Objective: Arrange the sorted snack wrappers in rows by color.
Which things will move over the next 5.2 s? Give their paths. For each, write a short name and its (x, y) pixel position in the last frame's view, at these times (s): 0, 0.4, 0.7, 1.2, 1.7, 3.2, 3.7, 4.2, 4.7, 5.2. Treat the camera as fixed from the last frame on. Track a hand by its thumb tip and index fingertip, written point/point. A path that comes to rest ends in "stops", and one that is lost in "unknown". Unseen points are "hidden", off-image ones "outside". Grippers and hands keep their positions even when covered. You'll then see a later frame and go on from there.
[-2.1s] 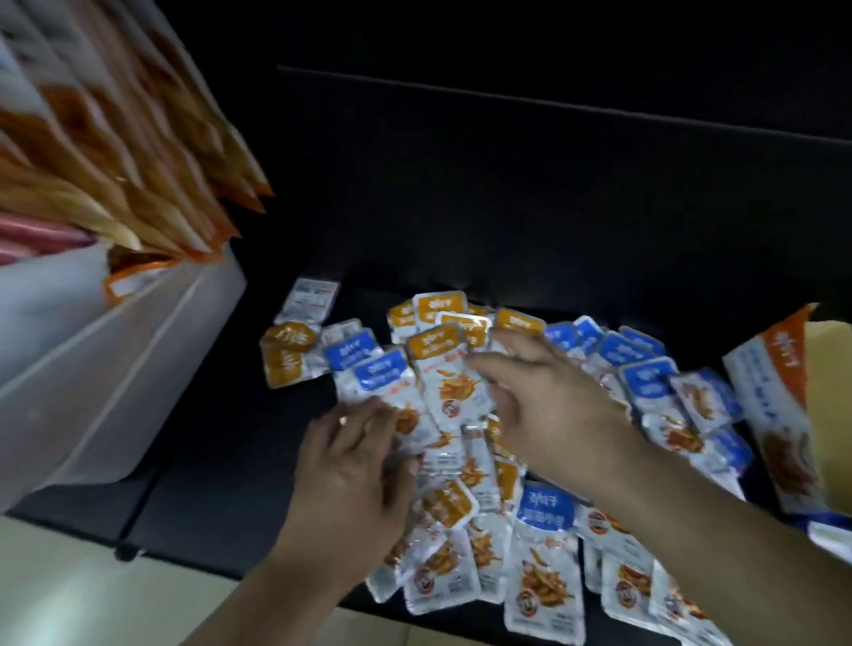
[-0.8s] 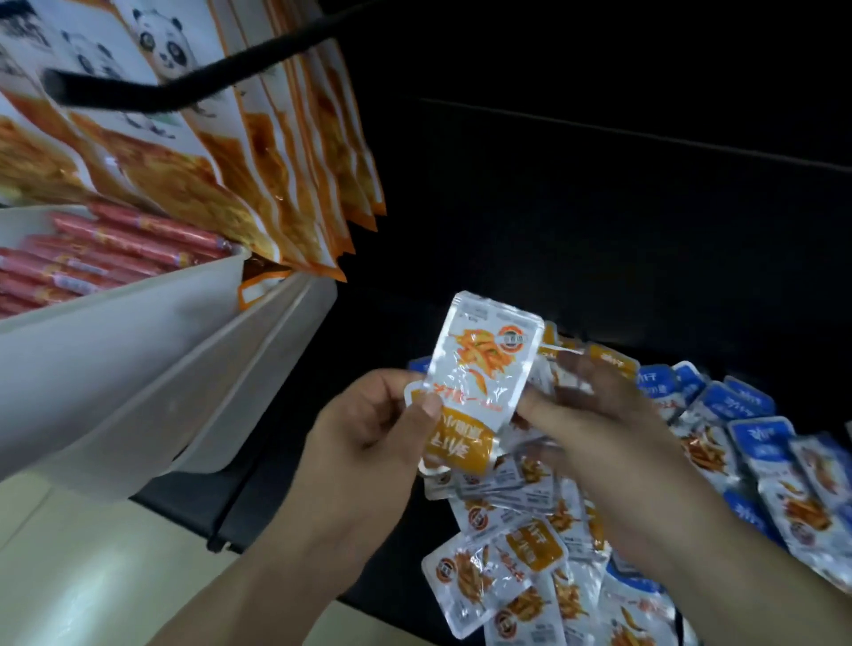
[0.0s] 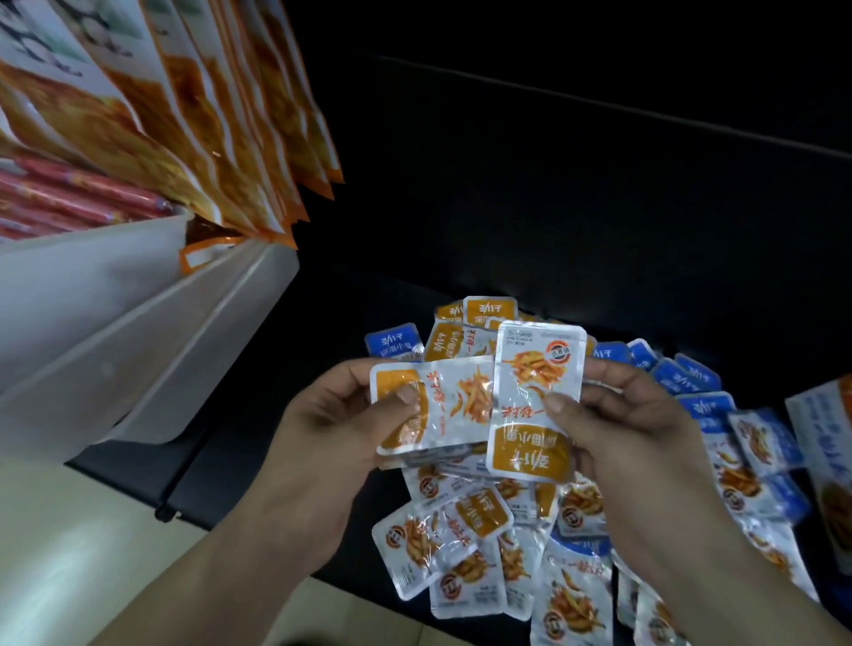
orange and white fish snack packet: (535, 400) (539, 407) (541, 501) (521, 437) (521, 396) (533, 387) (522, 397) (483, 383) (477, 397) (395, 362)
orange and white fish snack packet: (437, 404) (443, 449) (464, 500) (480, 513) hidden hidden hidden hidden hidden hidden
blue and white fish snack packet: (438, 398) (438, 398) (438, 398) (438, 398) (431, 413) (765, 485) hidden hidden hidden hidden
pile of orange fish snack packets: (479, 459) (479, 459) (479, 459) (479, 459) (479, 459) (484, 444) (460, 437) (433, 428) (440, 433) (396, 403)
pile of blue fish snack packets: (686, 480) (686, 480) (686, 480) (686, 480) (686, 480) (686, 480) (708, 509) (683, 504) (666, 476) (666, 476)
left hand: (408, 399)/(413, 383) (417, 403)/(406, 385) (468, 445)/(466, 443) (469, 471)/(468, 478) (439, 391)/(391, 364) (580, 490)/(558, 412) (547, 528)/(503, 426) (501, 519)/(471, 403) (461, 495)/(456, 415) (374, 444)/(374, 381)
right hand: (547, 403)/(563, 369) (550, 401)/(565, 364) (491, 443)/(489, 408) (517, 438)/(495, 418) (511, 374)/(530, 355) (768, 469)/(802, 429) (566, 501)/(554, 451) (541, 556)/(559, 451) (479, 451)/(496, 377) (379, 429)/(407, 351)

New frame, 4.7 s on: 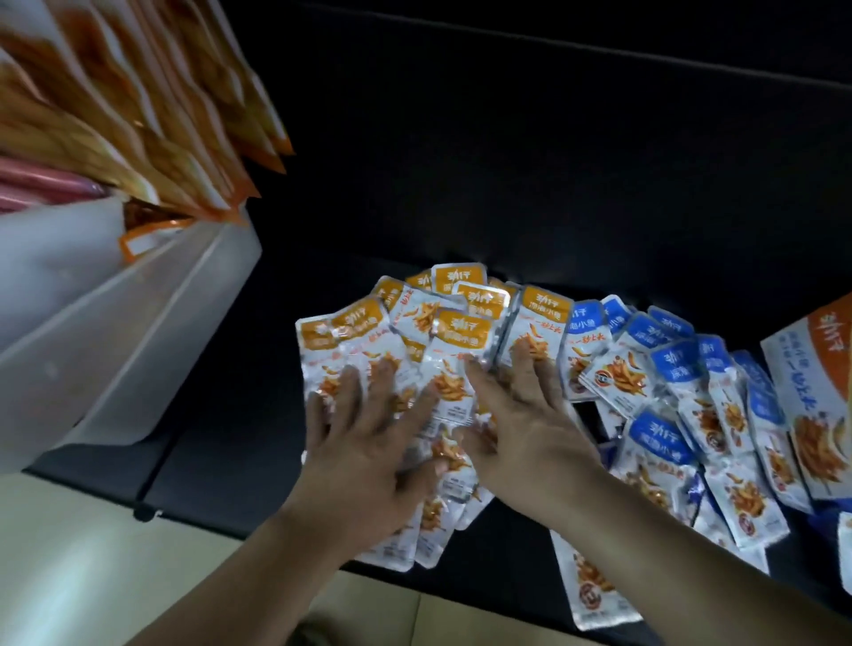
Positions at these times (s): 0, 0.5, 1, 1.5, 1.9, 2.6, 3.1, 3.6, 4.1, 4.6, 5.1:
orange and white fish snack packet: (453, 366) (367, 339) (337, 333) (316, 322) (311, 321) (302, 340) stops
pile of orange fish snack packets: (419, 406) (377, 381) (349, 363) (325, 352) (318, 354) (284, 361) stops
pile of blue fish snack packets: (672, 446) (672, 446) (672, 446) (672, 446) (672, 446) (679, 459) (691, 461) (551, 424) (537, 430) (534, 432) (506, 423)
left hand: (443, 465)/(433, 386) (351, 423)/(348, 360) (335, 433)/(321, 360) (335, 426)/(318, 355) (333, 386)/(307, 320) (571, 510)/(584, 420) (650, 561)/(676, 426) (496, 499)/(507, 371) (521, 447)/(515, 355) (470, 495)/(479, 404) (567, 570)/(508, 423)
right hand: (457, 420)/(469, 345) (356, 408)/(378, 327) (359, 356)/(397, 301) (364, 322)/(381, 283) (360, 338)/(349, 310) (600, 413)/(602, 364) (712, 421)/(747, 381) (543, 379)/(600, 342) (540, 402)/(571, 352) (554, 441)/(572, 385) (575, 412)/(589, 366)

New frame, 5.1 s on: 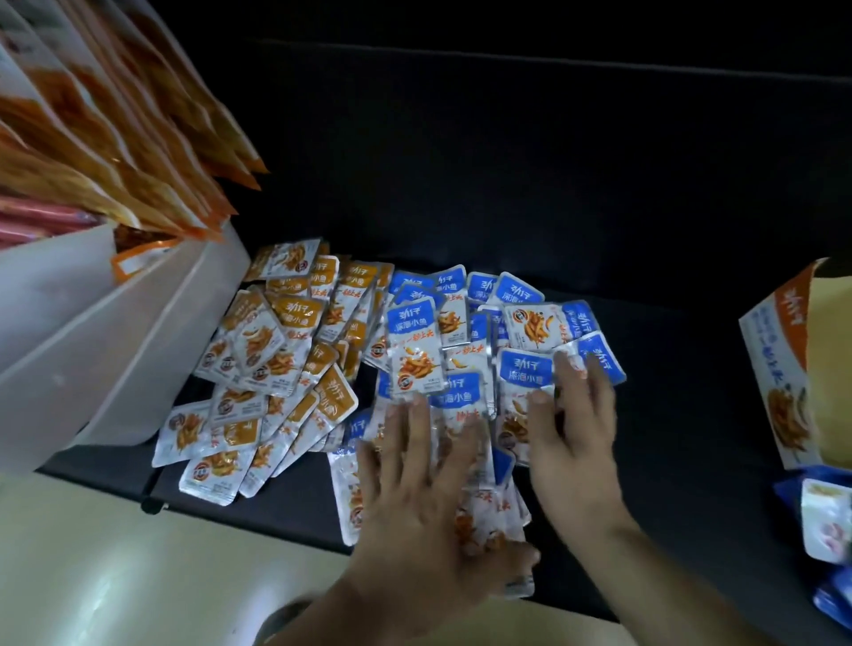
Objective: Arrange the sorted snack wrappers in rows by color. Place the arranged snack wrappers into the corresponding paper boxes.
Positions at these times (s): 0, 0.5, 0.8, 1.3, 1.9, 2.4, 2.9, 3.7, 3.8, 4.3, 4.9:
pile of blue fish snack packets: (459, 406) (433, 406) (433, 405) (434, 406) (453, 400) stops
green konjac snack packet: outside outside outside outside outside outside outside (828, 478) (823, 472) (675, 418) (736, 372)
green konjac snack packet: hidden hidden hidden hidden outside hidden hidden outside outside (728, 460) hidden
left hand: (528, 540)/(471, 408) (482, 531)/(474, 425) (474, 485)/(466, 393) (488, 467)/(478, 378) (560, 463)/(554, 417) outside outside outside outside/(849, 477) (707, 442)/(693, 416) (733, 402)/(745, 387)
right hand: (537, 395)/(552, 352) (501, 369)/(509, 323) (497, 352)/(514, 310) (506, 353)/(518, 314) (760, 465)/(748, 466) outside outside outside outside outside outside

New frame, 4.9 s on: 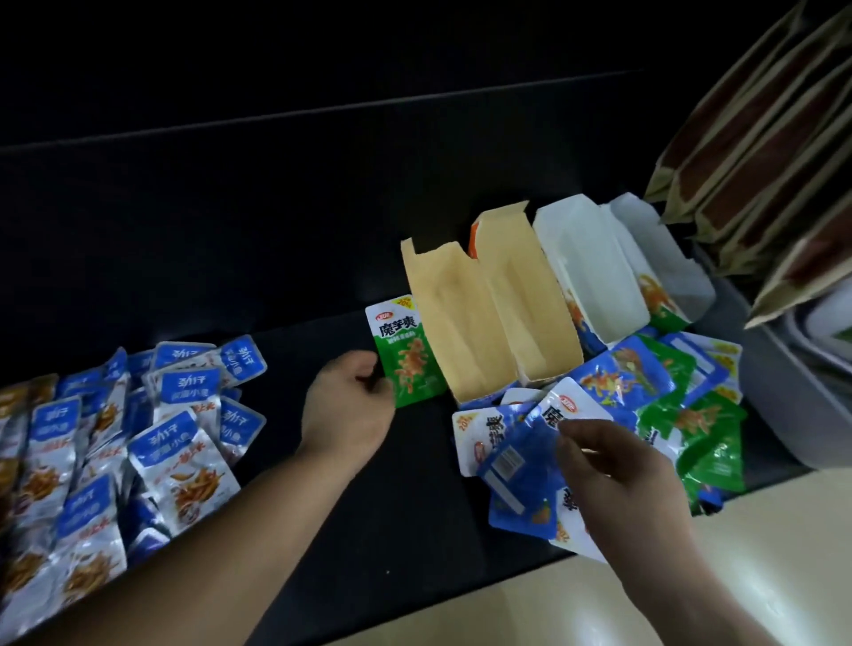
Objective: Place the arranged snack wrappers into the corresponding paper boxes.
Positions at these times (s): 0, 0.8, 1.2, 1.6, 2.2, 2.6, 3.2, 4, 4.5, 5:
blue konjac snack packet: (495, 433) (517, 460) (433, 450) (424, 470) (333, 440) (297, 382) (298, 375) stops
blue konjac snack packet: (539, 446) (559, 484) (542, 465) (433, 513) (381, 463) (331, 390) (330, 368) stops
blue konjac snack packet: hidden hidden hidden (523, 434) (523, 434) (523, 434) (517, 464) (505, 449) (439, 444) (380, 459)
blue konjac snack packet: (579, 513) (579, 513) (579, 513) (579, 513) (579, 513) (579, 513) (579, 513) (608, 519) (498, 512) (453, 412)
left hand: (391, 380)/(391, 364) (511, 480)/(516, 458) (417, 415)/(437, 418) (414, 398)/(445, 434) (382, 470)/(381, 435) (315, 426)/(294, 386) (453, 493)/(458, 470) (495, 466)/(495, 476) (427, 461)/(422, 461) (379, 478)/(359, 472)
right hand: (561, 440)/(556, 436) (540, 502)/(552, 470) (534, 453)/(553, 454) (440, 472)/(469, 484) (414, 455)/(422, 434) (365, 421)/(357, 415) (523, 455)/(522, 458) (606, 511)/(612, 512) (488, 452)/(482, 448) (448, 465)/(457, 429)

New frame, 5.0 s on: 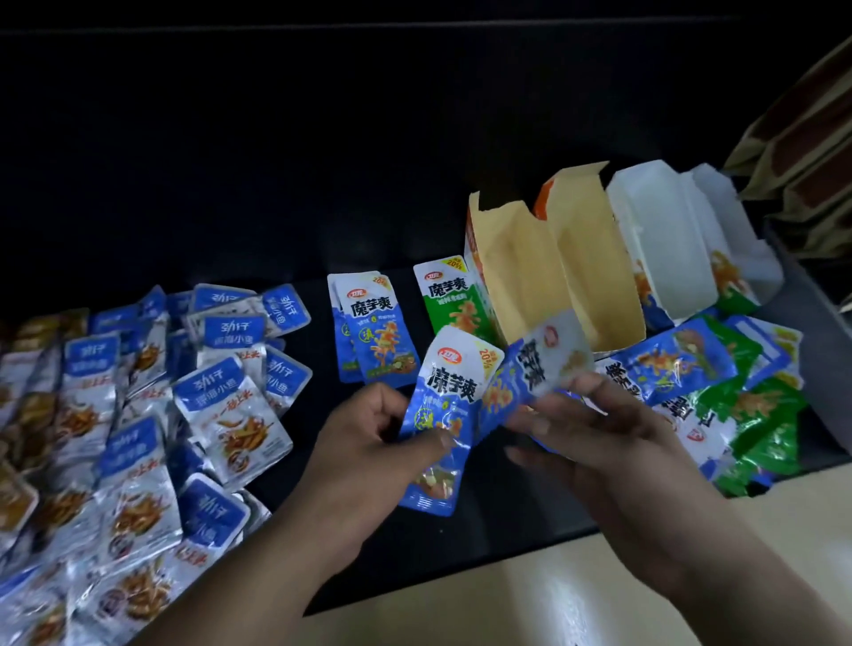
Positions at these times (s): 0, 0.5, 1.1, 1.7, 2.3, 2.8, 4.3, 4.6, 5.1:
blue konjac snack packet: (445, 420) (508, 362) (357, 365) (354, 361) (354, 361) (354, 361) hidden hidden hidden
blue konjac snack packet: (530, 376) (474, 424) (376, 392) (383, 368) stops
blue konjac snack packet: hidden hidden (575, 437) (590, 438) (596, 468) (558, 455) (369, 431) hidden hidden
blue konjac snack packet: (666, 365) (666, 365) (666, 365) (666, 365) (633, 379) (640, 368) (362, 403) stops
blue konjac snack packet: hidden hidden hidden hidden (574, 407) hidden (593, 399) (585, 415) (594, 425)
green konjac snack packet: hidden hidden hidden (746, 372) (746, 372) (746, 372) (699, 390) (698, 393) (734, 398)
left hand: (446, 438)/(426, 431) (464, 446)/(448, 396) (379, 384)/(333, 362) (549, 472)/(551, 436) (583, 493)/(569, 440) (530, 459)/(531, 460) (571, 450)/(551, 387) (565, 440)/(548, 434) (571, 417)/(580, 409)
right hand: (533, 428)/(537, 393) (504, 400)/(492, 411) (430, 400)/(433, 377) (618, 434)/(623, 426) (633, 411)/(644, 353) (669, 399)/(688, 394) (691, 410)/(744, 403) (695, 398)/(741, 370) (743, 405)/(761, 404)

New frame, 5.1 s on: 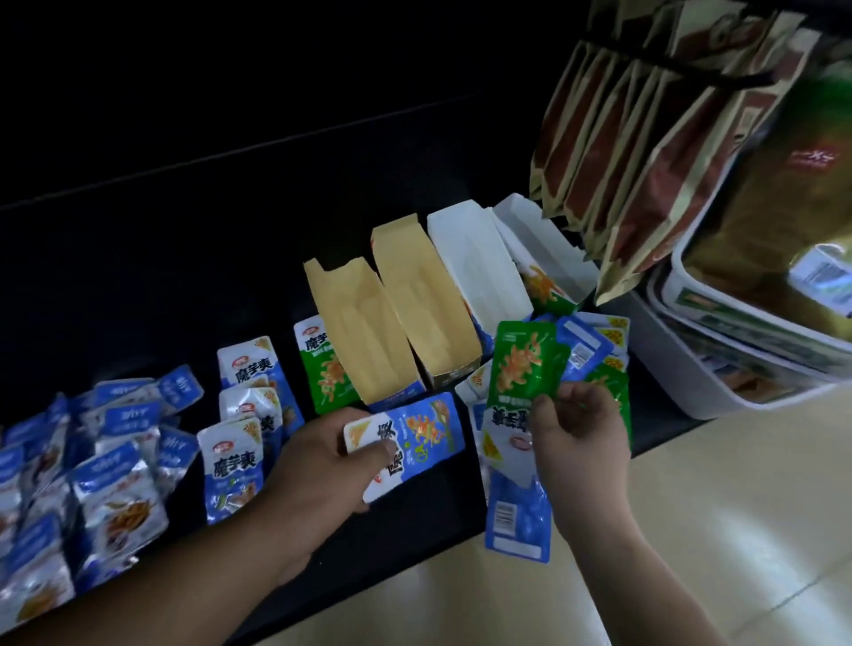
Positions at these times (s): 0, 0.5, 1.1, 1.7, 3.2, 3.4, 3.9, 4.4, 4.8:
blue konjac snack packet: (405, 444) (209, 548) (225, 541) (225, 541) (225, 541) (225, 541) (225, 541) (225, 541) hidden
green konjac snack packet: (519, 397) (317, 485) (282, 466) (261, 458) (349, 402) stops
green konjac snack packet: (543, 380) (349, 460) (319, 531) (340, 440) hidden hidden hidden hidden hidden
blue konjac snack packet: (519, 506) (519, 506) (519, 506) (519, 506) (523, 485) (520, 485) (501, 476) (332, 510) (127, 579)
blue and white fish snack packet: hidden (494, 424) (494, 424) (494, 424) (494, 424) (494, 427) (533, 460) (390, 484) (185, 541)
left hand: (388, 440)/(391, 433) (217, 499)/(214, 480) (301, 490)/(296, 399) (278, 472)/(281, 474) (517, 473)/(475, 424) (512, 470)/(477, 440) (502, 465)/(494, 450) (347, 491)/(348, 476) (162, 556)/(157, 559)
right hand: (543, 399)/(552, 396) (358, 463)/(356, 454) (318, 491)/(301, 466) (341, 458)/(349, 444) (522, 519)/(553, 510) (520, 504)/(545, 491) (507, 490)/(534, 511) (356, 514)/(364, 492) (138, 562)/(175, 552)

